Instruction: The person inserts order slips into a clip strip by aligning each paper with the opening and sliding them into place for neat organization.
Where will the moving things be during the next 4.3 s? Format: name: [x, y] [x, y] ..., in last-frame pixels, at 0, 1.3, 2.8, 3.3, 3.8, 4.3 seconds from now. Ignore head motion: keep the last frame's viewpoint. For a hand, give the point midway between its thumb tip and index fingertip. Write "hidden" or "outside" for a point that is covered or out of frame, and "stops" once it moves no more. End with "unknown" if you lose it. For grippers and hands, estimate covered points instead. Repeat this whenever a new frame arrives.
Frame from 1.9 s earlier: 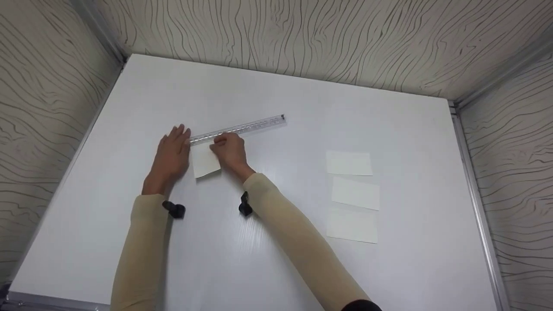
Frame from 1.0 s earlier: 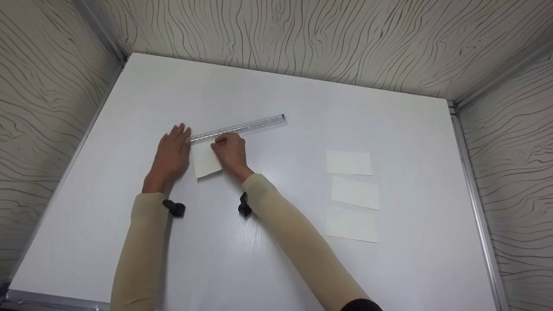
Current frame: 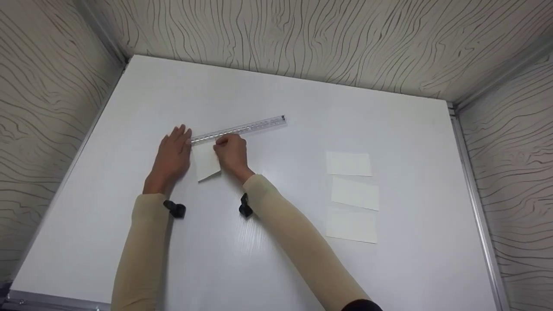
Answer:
right hand: [223, 153] [234, 155] [291, 161] [305, 162] [319, 161] [332, 168]

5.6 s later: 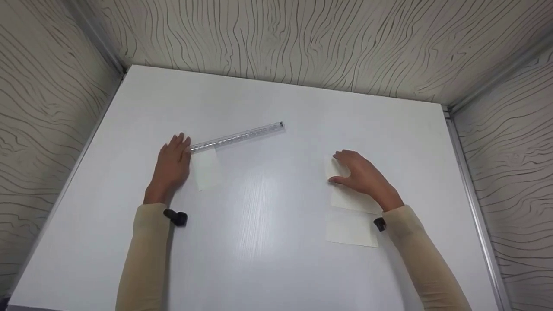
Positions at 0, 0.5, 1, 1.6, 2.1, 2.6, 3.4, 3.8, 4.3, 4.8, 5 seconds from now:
cream paper order slip: [339, 169] [339, 169] [339, 169] [339, 169] [334, 165] [333, 164] [333, 166] [335, 165] [334, 162] [335, 155] [334, 153]
cream paper order slip: [353, 199] [353, 199] [353, 199] [353, 199] [353, 199] [353, 199] [353, 199] [353, 199] [344, 199] [342, 197] [336, 201]
right hand: [338, 175] [338, 173] [338, 171] [337, 172] [337, 172] [340, 172] [345, 165] [350, 161] [350, 156] [353, 149] [353, 147]

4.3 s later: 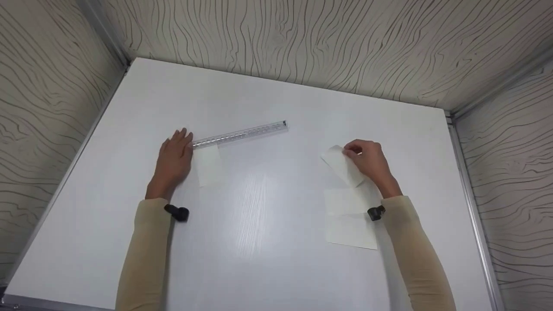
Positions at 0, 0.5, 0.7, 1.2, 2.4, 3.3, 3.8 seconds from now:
cream paper order slip: [346, 165] [348, 159] [348, 157] [343, 150] [327, 143] [315, 142] [310, 142]
right hand: [351, 158] [355, 151] [355, 149] [353, 143] [343, 137] [330, 138] [326, 140]

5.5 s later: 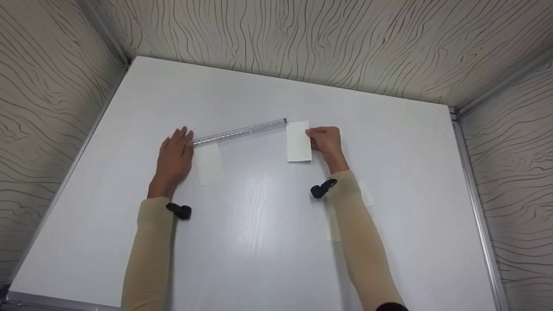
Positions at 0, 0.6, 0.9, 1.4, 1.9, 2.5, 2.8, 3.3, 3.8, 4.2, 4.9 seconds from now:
cream paper order slip: [299, 141] [294, 142] [292, 141] [289, 142] [286, 142] [281, 142] [279, 143] [276, 144] [269, 145] [265, 147] [257, 149]
right hand: [314, 139] [309, 138] [306, 137] [302, 137] [298, 138] [293, 137] [292, 138] [288, 138] [282, 140] [278, 141] [269, 142]

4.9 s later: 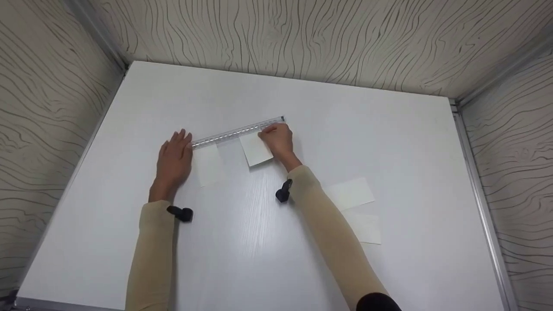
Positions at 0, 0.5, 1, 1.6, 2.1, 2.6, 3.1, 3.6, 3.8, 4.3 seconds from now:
cream paper order slip: [256, 149] [247, 151] [240, 153] [233, 155] stops
right hand: [267, 142] [259, 144] [254, 145] [247, 147] [246, 147] [245, 147] [246, 145] [248, 147] [248, 147] [251, 144]

